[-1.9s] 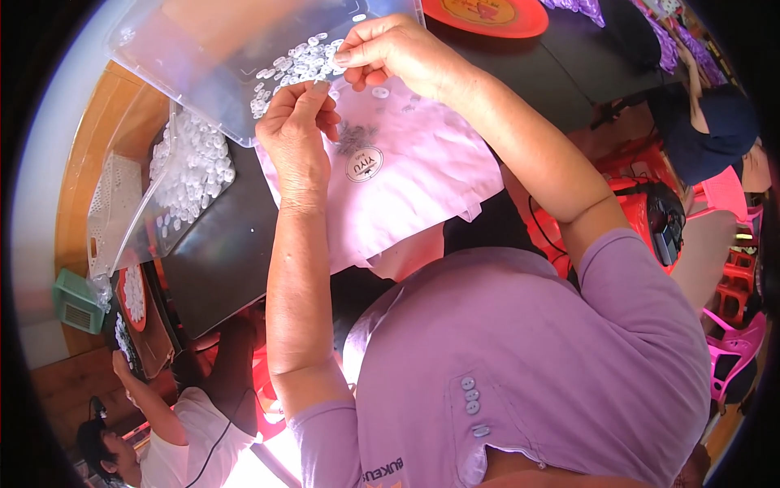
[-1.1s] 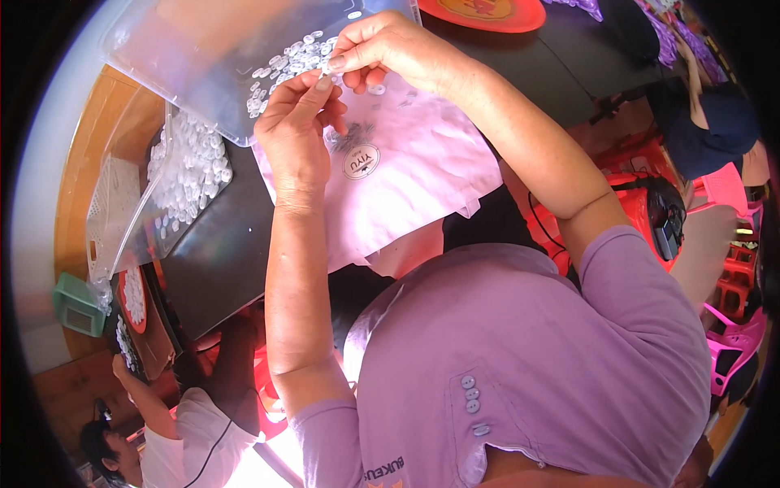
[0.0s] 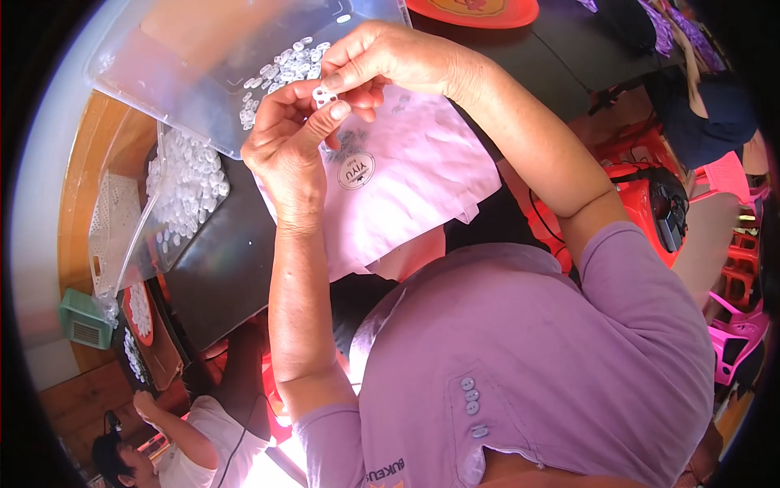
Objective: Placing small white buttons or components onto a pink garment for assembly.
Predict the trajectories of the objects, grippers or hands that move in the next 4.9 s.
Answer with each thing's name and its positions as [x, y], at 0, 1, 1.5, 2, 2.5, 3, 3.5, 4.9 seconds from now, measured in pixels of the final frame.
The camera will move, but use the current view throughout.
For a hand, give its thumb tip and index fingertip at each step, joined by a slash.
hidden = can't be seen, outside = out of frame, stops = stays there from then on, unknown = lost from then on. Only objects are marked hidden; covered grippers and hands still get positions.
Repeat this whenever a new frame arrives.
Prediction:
small white oval plastic piece: [323, 96] hidden hidden hidden [350, 83] [346, 94] [116, 145] hidden
left hand: [344, 99]/[319, 86] [296, 95]/[291, 92] [309, 93]/[307, 91] [318, 93]/[316, 92] [354, 103]/[346, 78] [361, 104]/[341, 89] [131, 149]/[119, 154] [357, 114]/[358, 112]
right hand: [325, 88]/[340, 101] [367, 64]/[379, 55] [388, 68]/[394, 64] [384, 70]/[394, 64] [354, 87]/[380, 91] [352, 89]/[367, 99] [305, 47]/[317, 67] [329, 35]/[342, 37]

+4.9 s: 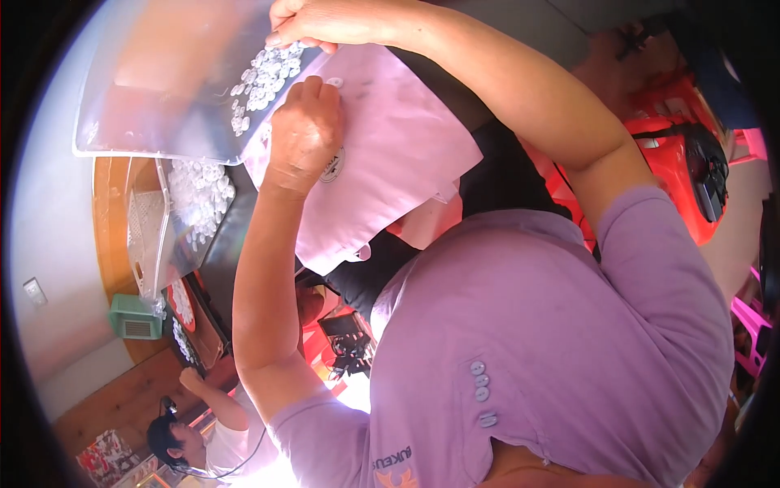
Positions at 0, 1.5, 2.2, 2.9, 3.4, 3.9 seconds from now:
left hand: [334, 101]/[333, 101] [286, 109]/[291, 108] [285, 107]/[294, 107] [276, 127]/[271, 125] [290, 121]/[286, 123] [272, 118]/[259, 106]
right hand: [274, 41]/[291, 36] [287, 72]/[308, 68] [287, 95]/[309, 96] [292, 86]/[304, 82] [301, 90]/[305, 84] [270, 99]/[272, 97]

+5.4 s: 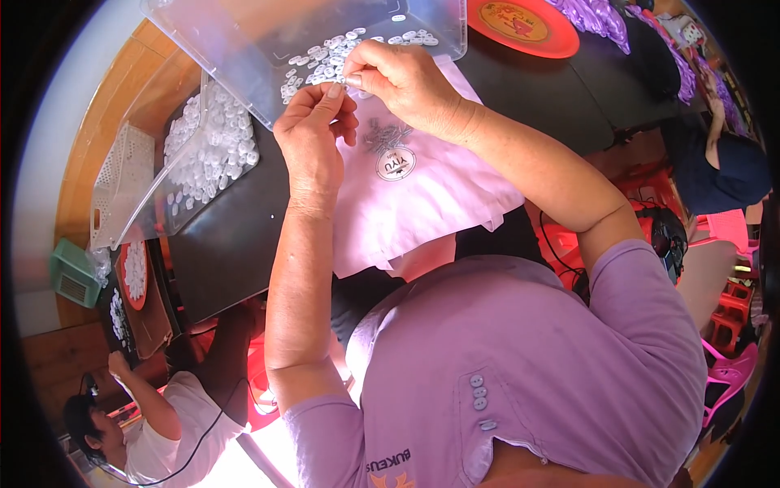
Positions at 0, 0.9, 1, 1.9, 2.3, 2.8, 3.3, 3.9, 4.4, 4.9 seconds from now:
small white oval plastic piece: [412, 95] [412, 95] [412, 95] [412, 95] [412, 95] [412, 95] [412, 95] [369, 69] [361, 71] [353, 78]
right hand: [352, 75]/[354, 68] [357, 78]/[354, 80] [357, 79]/[355, 81] [351, 92]/[351, 95] [348, 76]/[348, 82] [410, 56]/[415, 55] [417, 94]/[417, 88] [364, 70]/[382, 74] [356, 71]/[368, 81] [350, 77]/[363, 87]

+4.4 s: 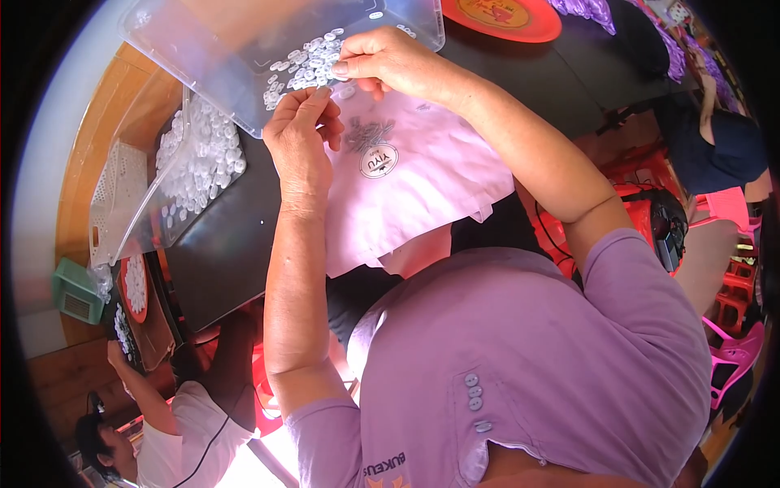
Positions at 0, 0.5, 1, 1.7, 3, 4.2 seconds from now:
small white oval plastic piece: [338, 72] [329, 80] [339, 91] [342, 99] hidden hidden
small white oval plastic piece: hidden [327, 87] [337, 94] [339, 102] hidden hidden
left hand: [321, 91]/[327, 94] [323, 90]/[329, 94] [351, 97]/[331, 79] [359, 102]/[335, 89] [336, 91]/[316, 81] [342, 96]/[337, 87]
right hand: [333, 73]/[347, 82] [328, 80]/[342, 88] [334, 81]/[357, 92] [333, 92]/[355, 111] [376, 74]/[388, 69] [395, 84]/[402, 78]

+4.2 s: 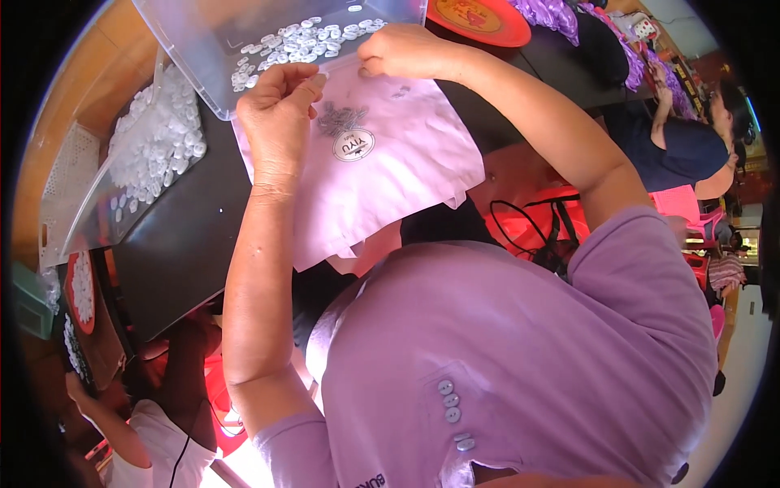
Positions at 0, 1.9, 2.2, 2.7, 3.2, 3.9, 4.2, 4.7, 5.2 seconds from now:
left hand: [319, 78]/[314, 68] [126, 87]/[112, 83] [334, 98]/[331, 96] [325, 95]/[320, 95] [331, 98]/[328, 94] [307, 50]/[311, 59] [297, 57]/[305, 65] [273, 118]/[274, 104] [284, 123]/[286, 109]
right hand: [367, 73]/[374, 69] [338, 43]/[343, 47] [334, 33]/[334, 35] [339, 22]/[344, 30] [341, 23]/[346, 29] [321, 46]/[311, 43] [318, 52]/[312, 54] [323, 81]/[324, 78] [326, 82]/[328, 79]

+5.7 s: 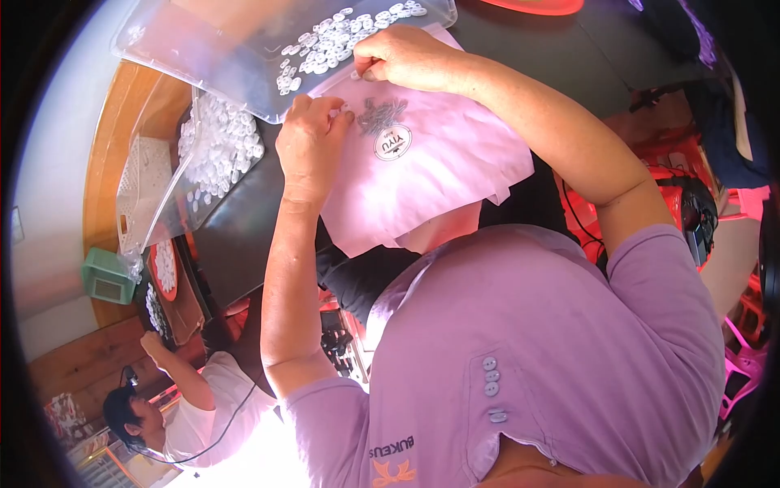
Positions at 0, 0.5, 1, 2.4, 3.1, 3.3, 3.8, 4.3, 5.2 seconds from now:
left hand: [345, 116]/[337, 108] [346, 101]/[342, 99] [336, 70]/[341, 73] [332, 75]/[342, 78] [336, 76]/[342, 78] [335, 75]/[344, 76] [340, 78]/[347, 80] [332, 76]/[340, 80] [342, 79]/[347, 86]
right hand: [367, 77]/[365, 76] [360, 70]/[362, 66] [348, 61]/[349, 59] [350, 60]/[349, 56] [348, 65]/[350, 59] [348, 59]/[350, 56] [348, 67]/[353, 64] [346, 59]/[348, 50] [351, 74]/[353, 71]

